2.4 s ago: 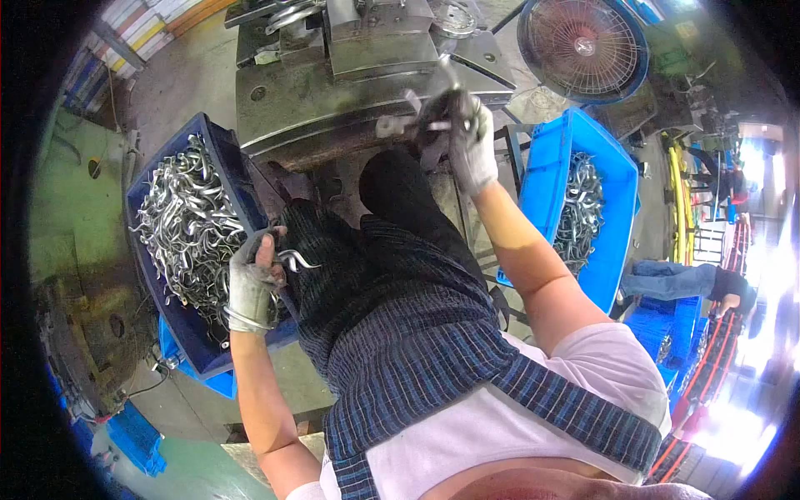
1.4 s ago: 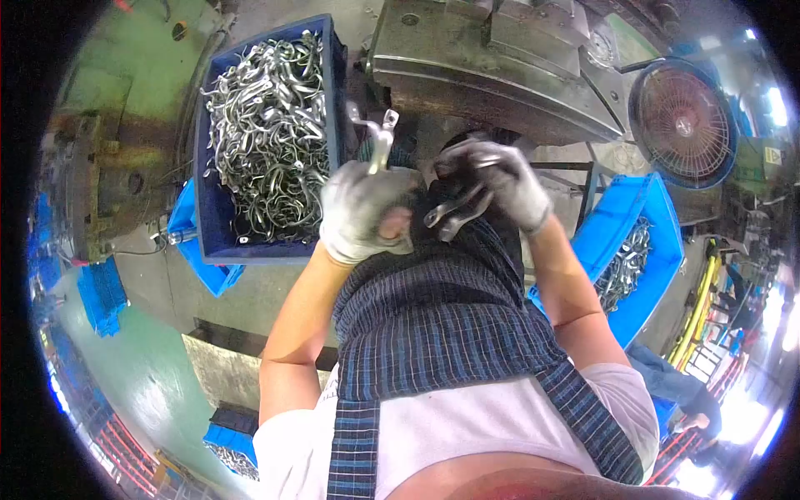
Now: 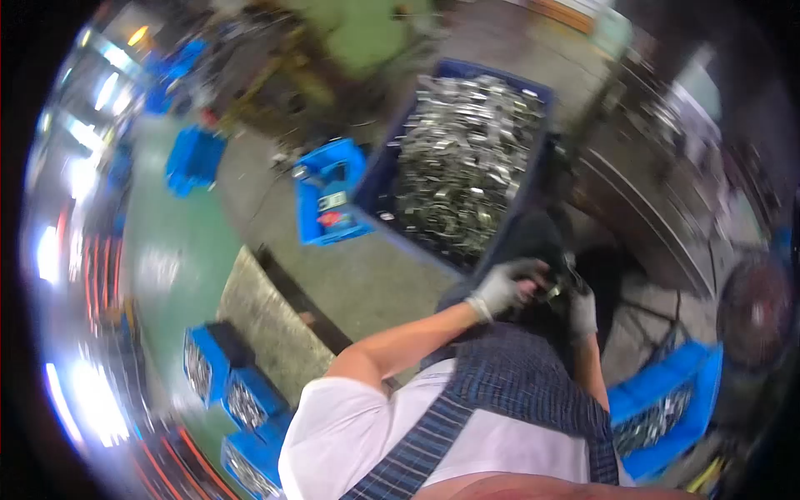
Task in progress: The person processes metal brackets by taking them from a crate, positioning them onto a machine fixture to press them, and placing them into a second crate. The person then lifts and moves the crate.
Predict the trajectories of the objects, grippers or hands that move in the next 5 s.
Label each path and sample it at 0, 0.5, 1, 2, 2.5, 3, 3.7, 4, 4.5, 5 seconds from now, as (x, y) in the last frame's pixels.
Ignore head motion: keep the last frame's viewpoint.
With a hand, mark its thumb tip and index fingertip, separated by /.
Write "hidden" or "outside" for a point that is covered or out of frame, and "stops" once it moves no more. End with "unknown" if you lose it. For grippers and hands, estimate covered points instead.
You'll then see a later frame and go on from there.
bunch of metal brackets: (565, 278) (708, 263) (712, 236) (643, 254) (685, 245) (683, 252) (561, 277) (487, 238) (493, 223) (632, 257)
handful of metal brackets: (540, 287) (495, 282) (530, 280) (630, 263) hidden hidden hidden hidden hidden hidden
left hand: (533, 289)/(543, 269) (499, 266)/(502, 259) (525, 264)/(530, 265) (641, 247)/(643, 239) (459, 206)/(460, 201) (453, 246)/(448, 238) (440, 213)/(438, 219) (464, 230)/(457, 213) (471, 237)/(466, 221) (446, 208)/(451, 213)
right hand: (564, 283)/(561, 276) (698, 272)/(713, 267) (699, 243)/(709, 235) (637, 264)/(654, 238) (691, 244)/(700, 232) (688, 252)/(701, 236) (562, 262)/(555, 241) (474, 225)/(476, 219) (488, 209)/(485, 204) (645, 253)/(641, 243)

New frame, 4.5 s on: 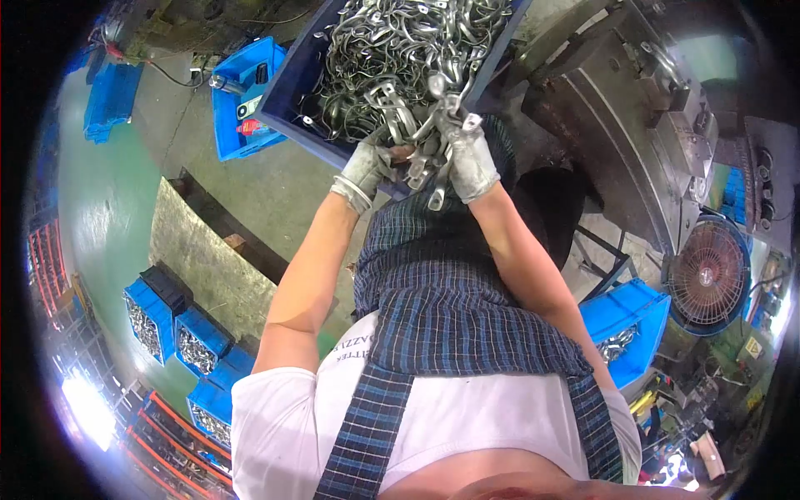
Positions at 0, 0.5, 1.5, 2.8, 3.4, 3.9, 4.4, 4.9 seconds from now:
bunch of metal brackets: (442, 135) (616, 209) (674, 207) (662, 228) (661, 203) (652, 228) (508, 185) (578, 190)
handful of metal brackets: (392, 115) (387, 123) (426, 83) (392, 116) (446, 75) (447, 96) (454, 123) hidden
left hand: (411, 150)/(404, 128) (379, 111)/(385, 117) (422, 95)/(412, 89) (400, 106)/(397, 109) (450, 101)/(449, 86) (440, 117)/(435, 111) (428, 155)/(428, 143) (391, 151)/(385, 141)
right hand: (437, 117)/(432, 110) (632, 209)/(628, 194) (669, 211)/(685, 205) (685, 241)/(686, 224) (664, 203)/(686, 196) (679, 221)/(684, 200) (493, 151)/(473, 145) (574, 164)/(575, 148)

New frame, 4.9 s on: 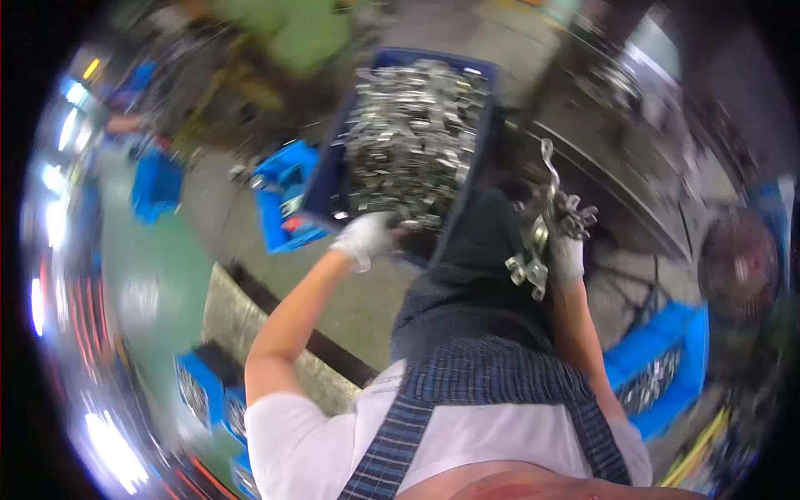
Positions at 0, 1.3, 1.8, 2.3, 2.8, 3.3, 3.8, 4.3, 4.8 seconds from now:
bunch of metal brackets: (550, 227) (661, 250) (684, 343) hidden hidden hidden hidden hidden hidden
bunch of metal brackets: hidden hidden hidden (513, 216) (655, 225) (676, 191) (676, 201) (538, 230) (419, 221)
handful of metal brackets: hidden (428, 197) (452, 174) hidden hidden hidden hidden hidden hidden
left hand: (405, 232)/(400, 225) (437, 192)/(435, 194) (459, 195)/(457, 190) (512, 245)/(509, 234) (424, 199)/(410, 181) (424, 207)/(413, 203) (415, 203)/(409, 200) (362, 206)/(367, 191) (386, 203)/(383, 184)
right hand: (539, 207)/(538, 194) (660, 235)/(673, 229) (689, 335)/(705, 330) (617, 288)/(623, 268) (657, 224)/(649, 220) (666, 196)/(672, 189) (680, 204)/(680, 198) (553, 205)/(543, 184) (411, 215)/(408, 206)

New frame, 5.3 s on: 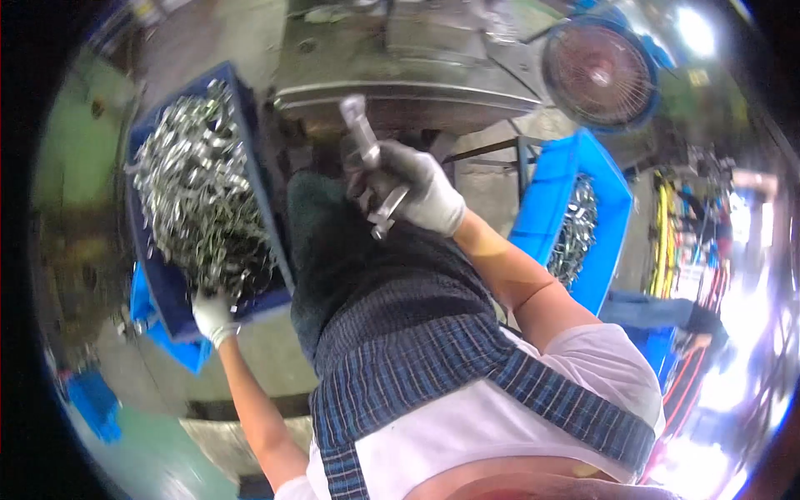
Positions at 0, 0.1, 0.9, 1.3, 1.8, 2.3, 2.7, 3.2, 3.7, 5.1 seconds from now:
bunch of metal brackets: (375, 172) (449, 136) (466, 69) (278, 251) (459, 98) (457, 77) (334, 231) (419, 128) (461, 74) (465, 104)
handful of metal brackets: (219, 285) (218, 288) (230, 245) (225, 235) (212, 274) (221, 267) (216, 237) (228, 260) (249, 254) hidden
left hand: (216, 288)/(204, 282) (216, 282)/(218, 281) (229, 245)/(229, 235) (231, 242)/(228, 231) (208, 272)/(218, 265) (190, 252)/(207, 257) (185, 224)/(206, 232) (217, 247)/(227, 244) (246, 247)/(248, 239) (212, 248)/(197, 223)
right hand: (373, 184)/(361, 167) (450, 129)/(443, 120) (467, 67)/(468, 58) (269, 230)/(251, 217) (483, 97)/(480, 74) (473, 73)/(473, 57) (330, 202)/(289, 178) (444, 132)/(443, 111) (473, 65)/(484, 54) (481, 72)/(478, 67)

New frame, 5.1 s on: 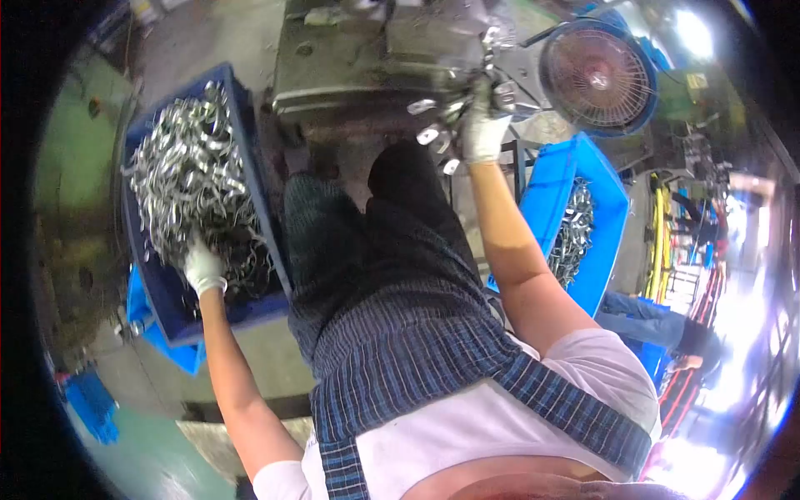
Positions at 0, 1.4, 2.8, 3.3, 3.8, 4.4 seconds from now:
bunch of metal brackets: hidden hidden hidden hidden (219, 228) (404, 139)
left hand: (209, 251)/(193, 226) (274, 215)/(276, 205) (198, 266)/(199, 261) (242, 180)/(232, 182) (213, 215)/(225, 219) (262, 252)/(250, 249)
right hand: (482, 78)/(479, 73) (480, 86)/(485, 74) (596, 189)/(603, 187) (450, 193)/(446, 183) (430, 204)/(425, 189) (416, 158)/(397, 169)

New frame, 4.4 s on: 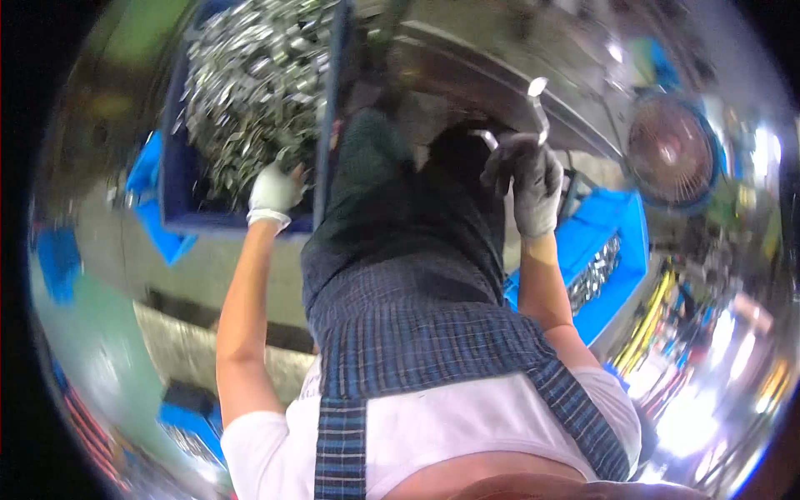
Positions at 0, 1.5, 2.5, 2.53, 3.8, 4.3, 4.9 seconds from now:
bunch of metal brackets: (528, 127) (314, 203) (585, 108) (592, 104) (582, 103) (587, 118) (579, 134)
handful of metal brackets: hidden (251, 171) (293, 163) (297, 167) (310, 176) (378, 128) (372, 163)
left hand: (308, 168)/(294, 159) (254, 171)/(257, 169) (259, 146)/(271, 153) (262, 142)/(273, 152) (323, 170)/(322, 167) (393, 148)/(392, 142) (398, 156)/(396, 164)
right hand: (533, 150)/(505, 151) (325, 193)/(311, 170) (587, 105)/(593, 96) (585, 105)/(591, 96) (593, 108)/(599, 93) (599, 124)/(611, 107) (596, 135)/(589, 117)

